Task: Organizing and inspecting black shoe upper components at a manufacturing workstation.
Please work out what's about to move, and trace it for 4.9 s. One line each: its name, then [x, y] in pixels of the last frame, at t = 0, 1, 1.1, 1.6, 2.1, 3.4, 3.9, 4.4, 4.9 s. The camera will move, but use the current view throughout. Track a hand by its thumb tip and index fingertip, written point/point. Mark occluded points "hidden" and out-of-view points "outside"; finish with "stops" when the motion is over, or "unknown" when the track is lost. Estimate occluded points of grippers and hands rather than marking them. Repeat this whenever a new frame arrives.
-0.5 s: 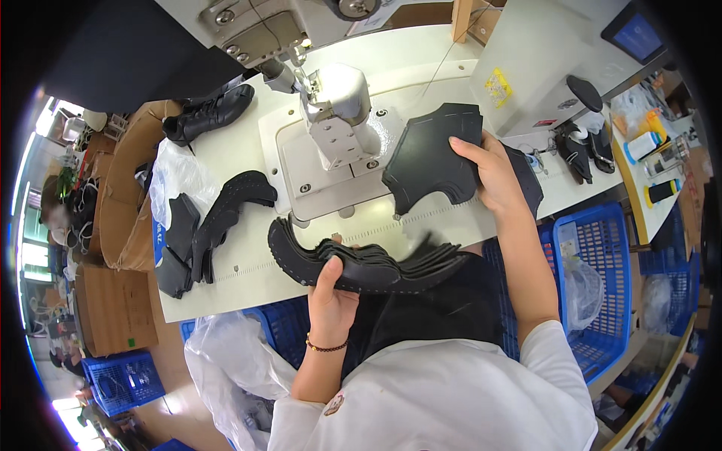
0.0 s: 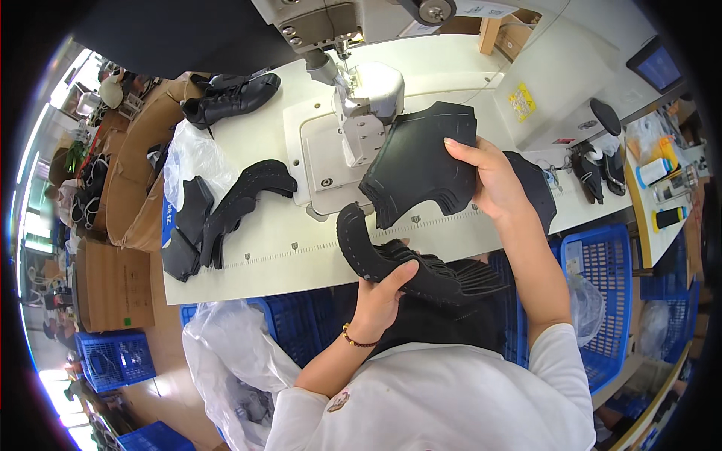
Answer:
stack of curved black leather strips: [415, 276] [451, 307] [451, 308] [449, 302] [446, 302] [448, 306] [443, 297] [443, 294] [441, 275]
stack of flat black leather panels: [421, 161] [382, 221] [383, 220] [383, 216] [370, 198] [372, 213] [339, 211] stops
left hand: [411, 265]/[402, 240] [457, 299]/[456, 276] [455, 298]/[455, 275] [457, 299]/[456, 275] [461, 303]/[458, 276] [465, 311]/[461, 289] [452, 296]/[450, 276] [450, 288]/[449, 268] [439, 267]/[433, 239]
right hand: [452, 138]/[439, 137] [380, 204]/[368, 185] [382, 203]/[368, 184] [384, 198]/[370, 180] [382, 176]/[371, 159] [380, 200]/[391, 187] [350, 198]/[357, 181] [527, 182]/[539, 160] [513, 196]/[531, 161]

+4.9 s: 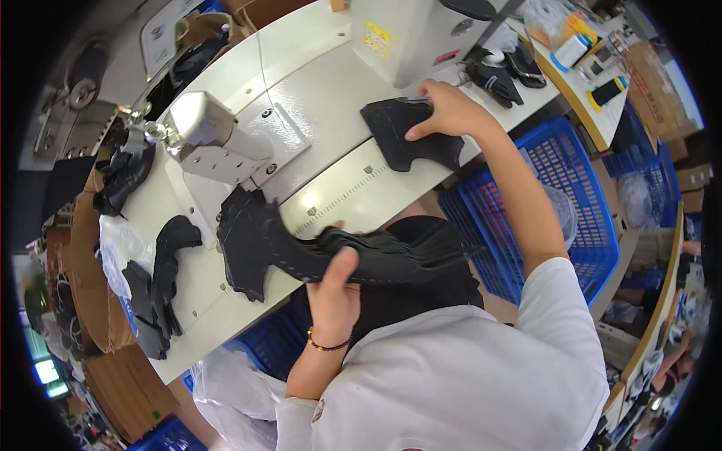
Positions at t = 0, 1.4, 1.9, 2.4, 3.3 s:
stack of curved black leather strips: [359, 259] [252, 248] [257, 244] [272, 247] [333, 96]
stack of flat black leather panels: [408, 133] [402, 131] [360, 126] [309, 177] [309, 177]
left hand: [349, 254]/[337, 225] [212, 268]/[220, 243] [220, 260]/[228, 239] [270, 233]/[264, 223] [321, 246]/[299, 213]
right hand: [414, 140]/[423, 95] [417, 122]/[406, 109] [370, 118]/[399, 101] [384, 111]/[394, 85] [305, 90]/[323, 56]

